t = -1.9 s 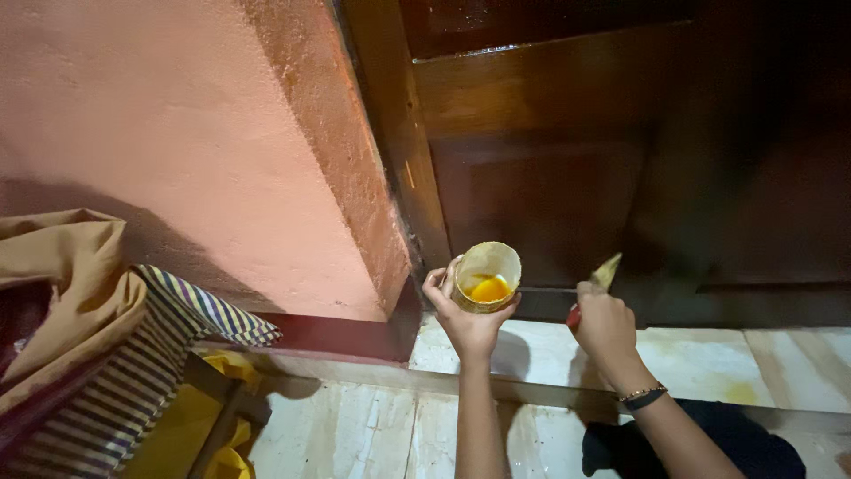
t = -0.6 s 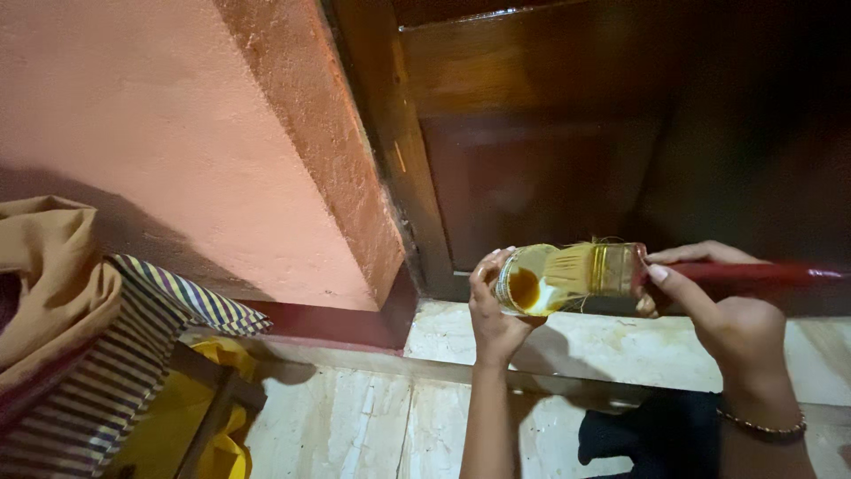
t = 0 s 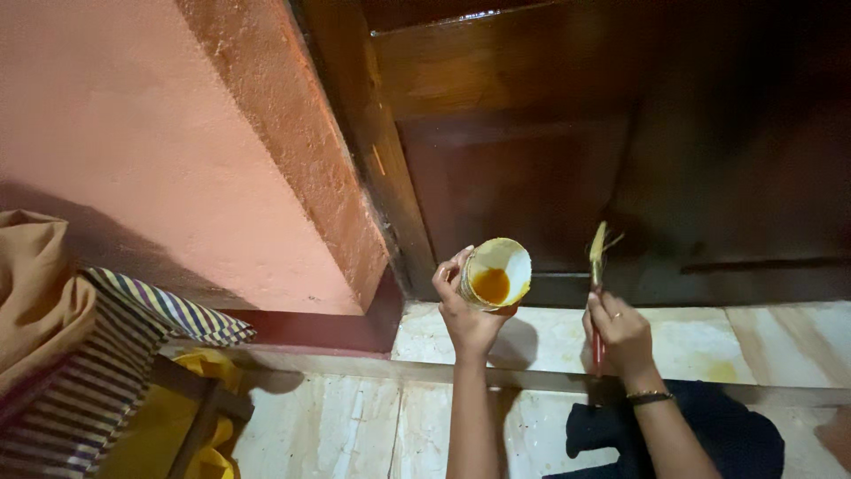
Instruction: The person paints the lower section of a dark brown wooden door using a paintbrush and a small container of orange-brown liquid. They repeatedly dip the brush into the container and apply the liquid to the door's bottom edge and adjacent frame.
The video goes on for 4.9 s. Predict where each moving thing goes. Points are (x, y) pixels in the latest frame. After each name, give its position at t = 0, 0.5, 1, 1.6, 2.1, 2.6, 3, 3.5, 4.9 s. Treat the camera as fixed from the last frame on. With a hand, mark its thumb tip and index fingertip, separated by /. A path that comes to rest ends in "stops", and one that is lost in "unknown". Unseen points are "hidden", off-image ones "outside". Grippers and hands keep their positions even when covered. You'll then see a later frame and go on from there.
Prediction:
small cup of orange-brown liquid: (495, 274) (500, 278) (512, 281) (511, 278) (518, 278) (517, 278) (520, 280) (514, 281) (503, 277)
red-handled paintbrush: (597, 287) (639, 318) (636, 305) (644, 311) (670, 333) (691, 303) (661, 323) (682, 333) (618, 341)
left hand: (521, 294)/(456, 260) (526, 297)/(461, 263) (538, 300)/(471, 266) (540, 298)/(473, 264) (547, 298)/(479, 263) (545, 297)/(479, 263) (547, 302)/(482, 266) (542, 298)/(475, 268) (531, 299)/(463, 267)
right hand: (593, 313)/(593, 295) (643, 317)/(642, 316) (633, 313)/(637, 309) (657, 303)/(658, 314) (679, 331)/(681, 339) (699, 305)/(703, 310) (666, 316)/(666, 322) (702, 327)/(705, 331) (621, 339)/(617, 342)

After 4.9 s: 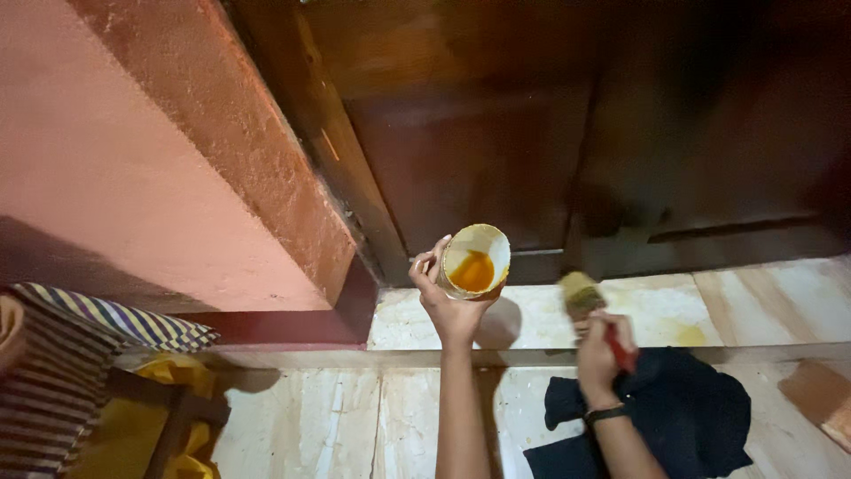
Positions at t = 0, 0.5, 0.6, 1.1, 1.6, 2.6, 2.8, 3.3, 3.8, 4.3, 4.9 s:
small cup of orange-brown liquid: (475, 261) (491, 275) (499, 275) (512, 279) (518, 281) (503, 271) (499, 270) (485, 264) (477, 269) (467, 266) (421, 267)
red-handled paintbrush: (596, 317) (625, 270) (629, 271) (592, 278) (560, 287) (548, 297) (541, 294) (536, 284) (546, 268) (550, 264) (559, 252)
left hand: (504, 281)/(433, 253) (512, 295)/(454, 255) (517, 296)/(463, 255) (539, 301)/(483, 256) (542, 302)/(496, 259) (515, 296)/(472, 249) (511, 292)/(466, 247) (512, 286)/(443, 249) (497, 286)/(441, 249) (490, 285)/(428, 251) (453, 277)/(383, 268)
right hand: (598, 314)/(595, 318) (635, 270)/(642, 275) (638, 268)/(639, 274) (600, 266)/(595, 272) (551, 283)/(553, 282) (556, 301)/(537, 279) (536, 299)/(529, 285) (534, 289)/(534, 278) (537, 269)/(534, 263) (537, 266)/(534, 260) (560, 258)/(560, 252)

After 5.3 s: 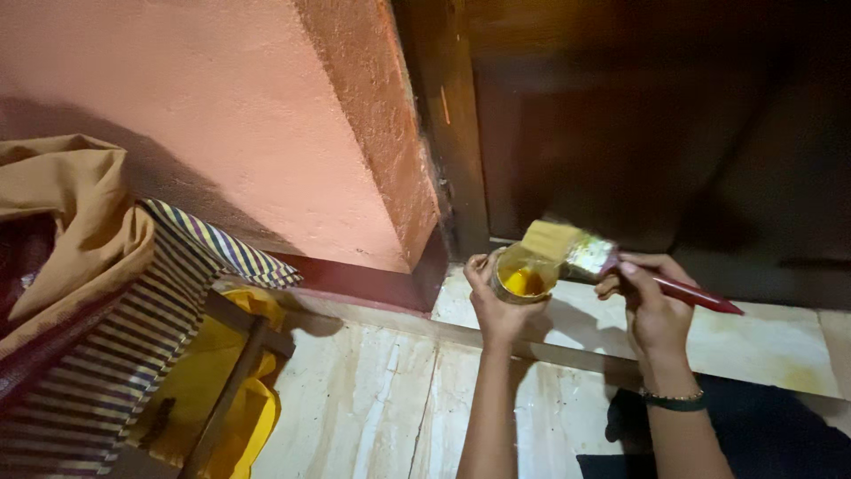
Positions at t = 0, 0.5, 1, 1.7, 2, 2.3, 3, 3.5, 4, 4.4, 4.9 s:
small cup of orange-brown liquid: (524, 273) (518, 271) (526, 272) (534, 269) (491, 259) (457, 290) (435, 307) (429, 307) (436, 301) (445, 301) (448, 301)
red-handled paintbrush: (622, 266) (617, 276) (632, 279) (636, 275) (627, 249) (551, 273) (521, 304) (502, 285) (498, 277) (562, 300) (516, 276)
left hand: (550, 292)/(485, 254) (544, 291)/(479, 253) (548, 292)/(490, 254) (552, 292)/(499, 250) (520, 274)/(455, 258) (489, 295)/(428, 304) (464, 304)/(407, 321) (458, 306)/(399, 323) (464, 302)/(405, 317) (475, 302)/(417, 313) (479, 301)/(419, 310)
right hand: (629, 265)/(626, 264) (626, 273)/(620, 275) (640, 271)/(630, 278) (636, 263)/(629, 270) (626, 247)/(625, 247) (550, 277)/(552, 270) (520, 315)/(516, 302) (506, 309)/(499, 290) (500, 296)/(497, 281) (558, 317)/(561, 299) (516, 301)/(513, 284)

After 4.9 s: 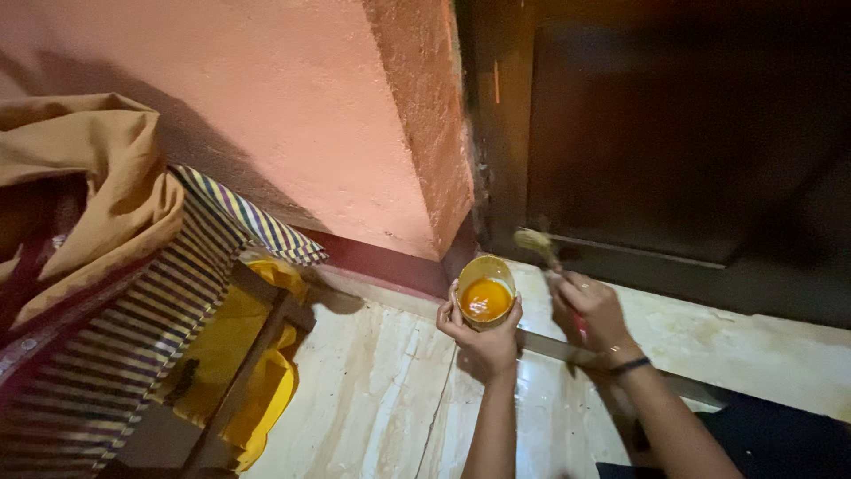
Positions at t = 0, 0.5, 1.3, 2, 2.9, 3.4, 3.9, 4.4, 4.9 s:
small cup of orange-brown liquid: (484, 291) (489, 290) (501, 283) (513, 283) (532, 288) (533, 287) (530, 285) (521, 280) (512, 279)
red-handled paintbrush: (558, 274) (544, 288) (580, 326) (675, 327) (699, 353) (713, 371) (647, 323) (676, 331) (639, 310)
left hand: (517, 296)/(452, 298) (521, 295)/(456, 296) (533, 292)/(466, 289) (545, 293)/(479, 289) (564, 303)/(497, 292) (565, 297)/(498, 290) (563, 294)/(497, 289) (553, 290)/(486, 287) (544, 289)/(478, 287)
right hand: (555, 300)/(554, 281) (551, 310)/(546, 292) (587, 357)/(582, 331) (687, 352)/(676, 330) (685, 355)/(694, 353) (714, 370)/(708, 375) (639, 317)/(643, 323) (672, 338)/(674, 329) (626, 320)/(629, 310)

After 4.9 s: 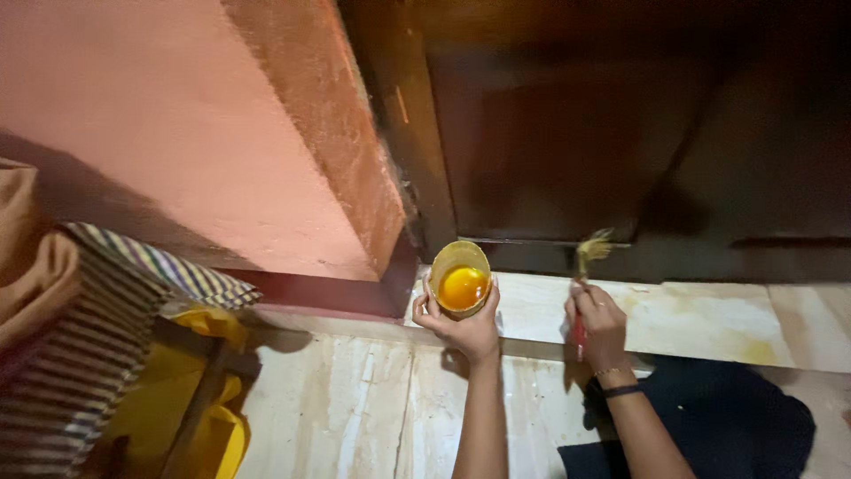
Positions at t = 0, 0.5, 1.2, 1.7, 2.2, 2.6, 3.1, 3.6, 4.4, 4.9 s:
small cup of orange-brown liquid: (460, 278) (422, 288) (428, 286) (433, 286) (433, 283) (438, 283) (442, 282) (458, 277) stops
red-handled paintbrush: (582, 286) (488, 275) (510, 235) (507, 233) (510, 230) (532, 241) (605, 260) (625, 282) (639, 296) (635, 292)
left hand: (492, 282)/(429, 292) (453, 285)/(393, 304) (460, 284)/(399, 303) (464, 282)/(403, 301) (466, 282)/(404, 298) (470, 282)/(406, 297) (475, 283)/(411, 295) (490, 280)/(424, 291) stops
right hand: (572, 297)/(574, 288) (500, 300)/(491, 284) (526, 253)/(504, 242) (522, 249)/(499, 238) (524, 242)/(508, 234) (545, 255)/(525, 244) (605, 271)/(603, 269) (623, 308)/(620, 297) (626, 300)/(636, 307) (629, 291)/(639, 297)

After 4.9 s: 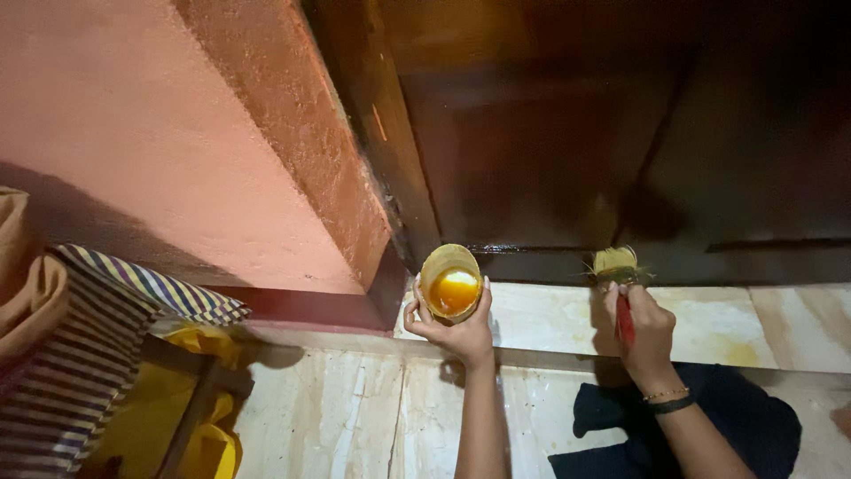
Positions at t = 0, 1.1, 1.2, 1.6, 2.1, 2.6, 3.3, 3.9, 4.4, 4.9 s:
red-handled paintbrush: (620, 290) (622, 222) (617, 227) (573, 256) (517, 258) (488, 267) (481, 279) (504, 265) (484, 277) (484, 286)
left hand: (483, 282)/(420, 298) (480, 283)/(414, 299) (478, 282)/(413, 299) (477, 287)/(408, 291) (485, 303)/(415, 289) (474, 286)/(418, 279) (496, 295)/(425, 286) (492, 279)/(419, 270) (484, 285)/(422, 257) (476, 293)/(419, 265)
right hand: (614, 290)/(624, 296) (615, 237)/(614, 224) (607, 241)/(610, 230) (565, 263)/(568, 258) (508, 252)/(506, 253) (473, 262)/(480, 273) (470, 285)/(465, 270) (491, 275)/(490, 265) (494, 292)/(462, 265) (507, 298)/(479, 297)

